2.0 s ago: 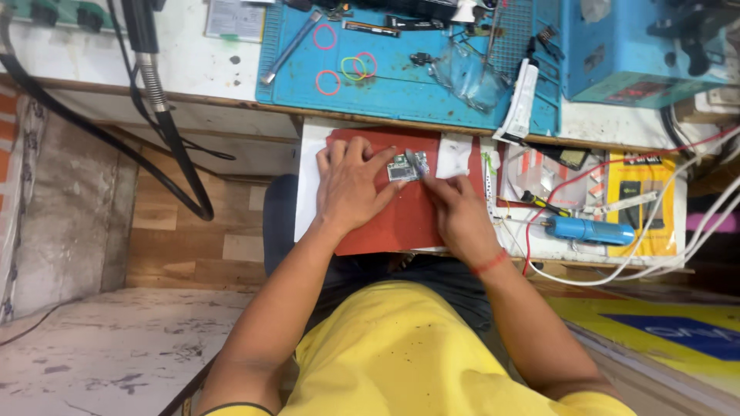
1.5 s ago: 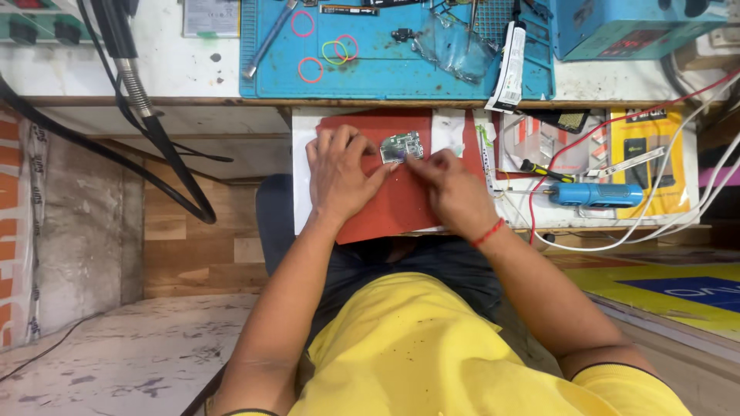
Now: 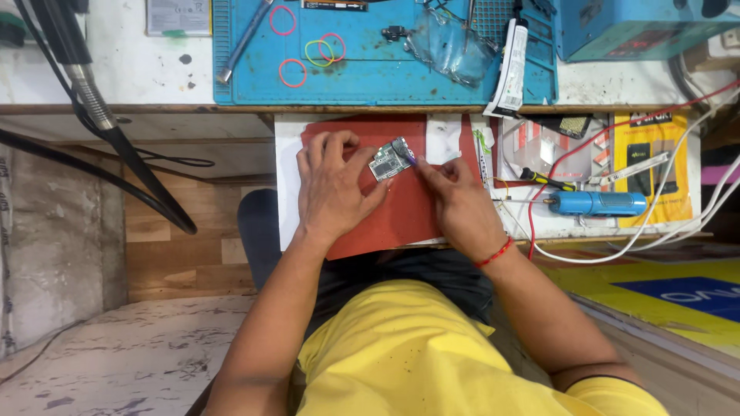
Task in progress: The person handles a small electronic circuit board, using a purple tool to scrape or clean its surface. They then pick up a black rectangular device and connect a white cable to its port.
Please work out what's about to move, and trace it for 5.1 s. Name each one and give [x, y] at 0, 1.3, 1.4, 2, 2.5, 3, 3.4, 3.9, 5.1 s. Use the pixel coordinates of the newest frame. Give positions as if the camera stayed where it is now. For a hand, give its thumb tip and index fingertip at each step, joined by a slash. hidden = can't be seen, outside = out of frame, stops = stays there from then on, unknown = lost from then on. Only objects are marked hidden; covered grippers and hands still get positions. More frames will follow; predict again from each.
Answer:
small green circuit board: [390, 161] [387, 170] [388, 167] [387, 165] [366, 168] [371, 173] stops
purple-handled brush: [414, 163] [400, 181] [396, 189] [410, 168] [378, 174] [392, 173] [376, 197] stops
left hand: [386, 184]/[373, 153] [386, 198]/[369, 167] [384, 197]/[367, 166] [390, 188]/[371, 155] [368, 195]/[347, 169] [370, 200]/[351, 178] [372, 204]/[352, 167] [361, 207]/[352, 168] [348, 196]/[354, 172]
right hand: [439, 194]/[416, 162] [441, 196]/[406, 177] [435, 203]/[402, 183] [441, 199]/[412, 169] [418, 202]/[383, 171] [430, 203]/[390, 179] [428, 211]/[387, 189] [423, 220]/[384, 194] [419, 222]/[385, 193]

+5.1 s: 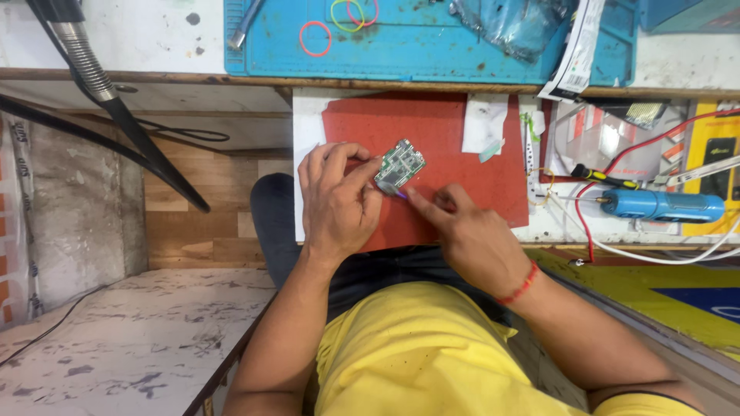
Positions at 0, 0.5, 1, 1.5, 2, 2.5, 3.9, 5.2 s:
small green circuit board: [399, 166] [401, 164] [404, 164] [406, 150] [426, 136] [431, 137] [380, 168] [382, 167]
purple-handled brush: [400, 194] [386, 209] [408, 184] [410, 174] [450, 158] [464, 174] [406, 174] [387, 189]
left hand: [369, 187]/[378, 160] [372, 184]/[382, 157] [368, 188]/[381, 162] [371, 183]/[378, 155] [389, 185]/[380, 149] [418, 161]/[442, 114] [384, 194]/[359, 143] [382, 197]/[364, 156]
right hand: [446, 219]/[410, 186] [441, 235]/[397, 205] [450, 208]/[416, 172] [447, 207]/[416, 169] [473, 196]/[455, 161] [476, 195]/[474, 171] [441, 206]/[401, 177] [438, 210]/[403, 178]

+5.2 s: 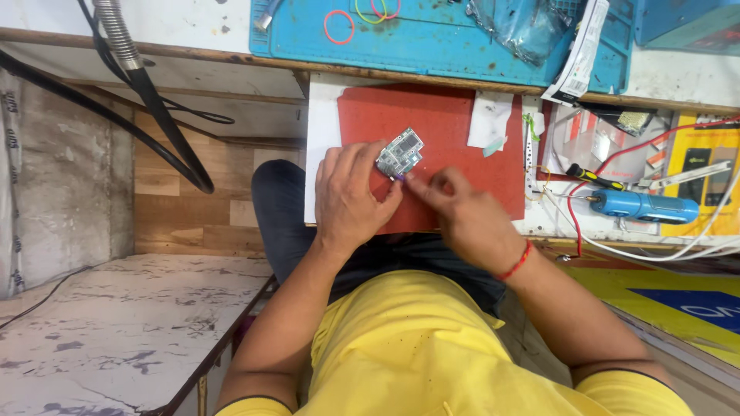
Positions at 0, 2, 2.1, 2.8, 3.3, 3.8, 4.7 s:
small green circuit board: [399, 154] [388, 164] [388, 164] [392, 151] stops
purple-handled brush: [400, 177] [422, 152] [429, 155] [415, 150] [400, 164] [395, 157] [428, 146]
left hand: [395, 184]/[383, 142] outside/[669, 414] [539, 340]/[543, 277] [390, 180]/[373, 145] [388, 176]/[369, 142] [391, 178]/[368, 133] [392, 175]/[375, 141]
right hand: [448, 200]/[417, 167] [453, 182]/[432, 158] [451, 188]/[439, 152] [446, 198]/[415, 161] [440, 192]/[408, 159] [441, 198]/[405, 161] [458, 197]/[432, 155]

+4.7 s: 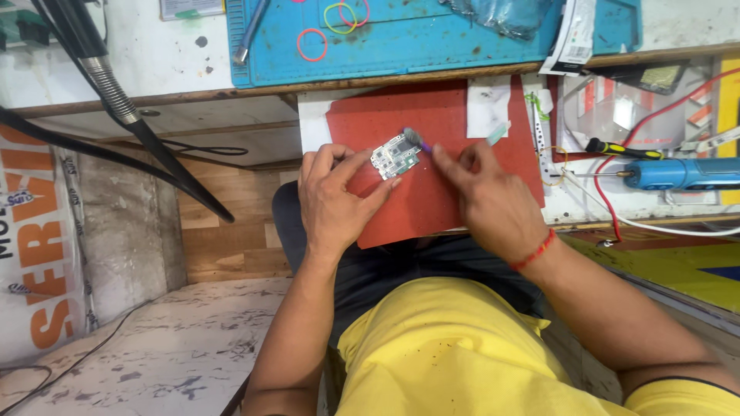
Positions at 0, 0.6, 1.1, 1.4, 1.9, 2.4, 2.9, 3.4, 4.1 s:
small green circuit board: [395, 157] [394, 154] [390, 158] [390, 160] [388, 155] [385, 158] [384, 155] [378, 152] [382, 156]
purple-handled brush: [425, 148] [404, 164] [409, 163] [404, 175] [421, 140] [395, 172] [387, 158] [391, 168] [396, 164]
left hand: [395, 182]/[372, 152] [392, 182]/[369, 154] [389, 185]/[366, 160] [391, 182]/[366, 155] [390, 180]/[362, 150] [383, 185]/[361, 148] [382, 186]/[355, 149] [378, 181]/[350, 147] [380, 182]/[357, 149]
right hand: [465, 194]/[431, 157] [453, 192]/[418, 157] [454, 188]/[421, 156] [448, 190]/[412, 164] [465, 173]/[431, 142] [443, 185]/[405, 161] [430, 185]/[396, 161] [441, 189]/[401, 161] [439, 183]/[407, 157]

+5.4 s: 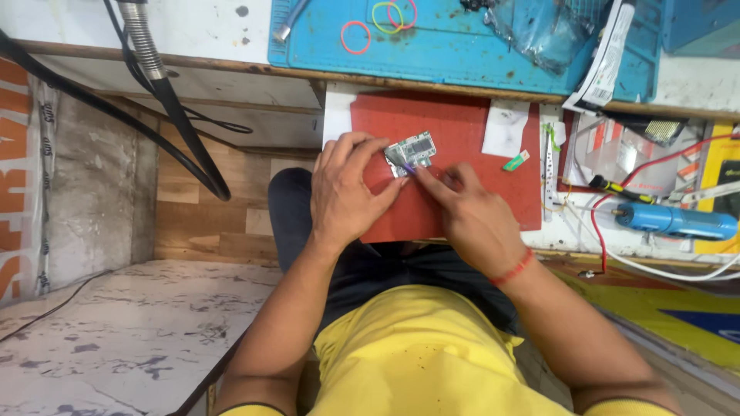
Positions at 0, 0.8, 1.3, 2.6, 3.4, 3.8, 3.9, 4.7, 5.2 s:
purple-handled brush: [409, 169] [432, 155] [410, 178] [438, 146] [412, 183] [417, 187] [412, 154] [413, 184] [425, 174]
right hand: [451, 200]/[422, 168] [461, 187]/[440, 156] [453, 206]/[423, 172] [470, 192]/[441, 157] [454, 208]/[418, 178] [455, 207]/[422, 173] [450, 199]/[419, 165] [456, 216]/[427, 179] [458, 207]/[433, 168]

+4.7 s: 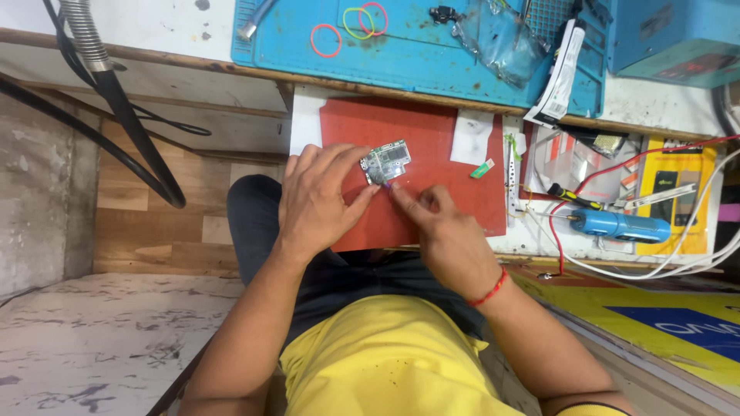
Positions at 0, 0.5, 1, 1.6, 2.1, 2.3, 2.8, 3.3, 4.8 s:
purple-handled brush: [388, 185] [401, 175] [386, 179] [403, 146] [400, 156] [403, 152] [394, 158] [385, 179] [417, 155]
right hand: [432, 216]/[403, 180] [433, 207]/[409, 169] [433, 206]/[400, 174] [438, 189]/[405, 158] [437, 194]/[403, 164] [437, 192]/[407, 160] [431, 199]/[397, 163] [431, 204]/[398, 168] [444, 206]/[417, 168]

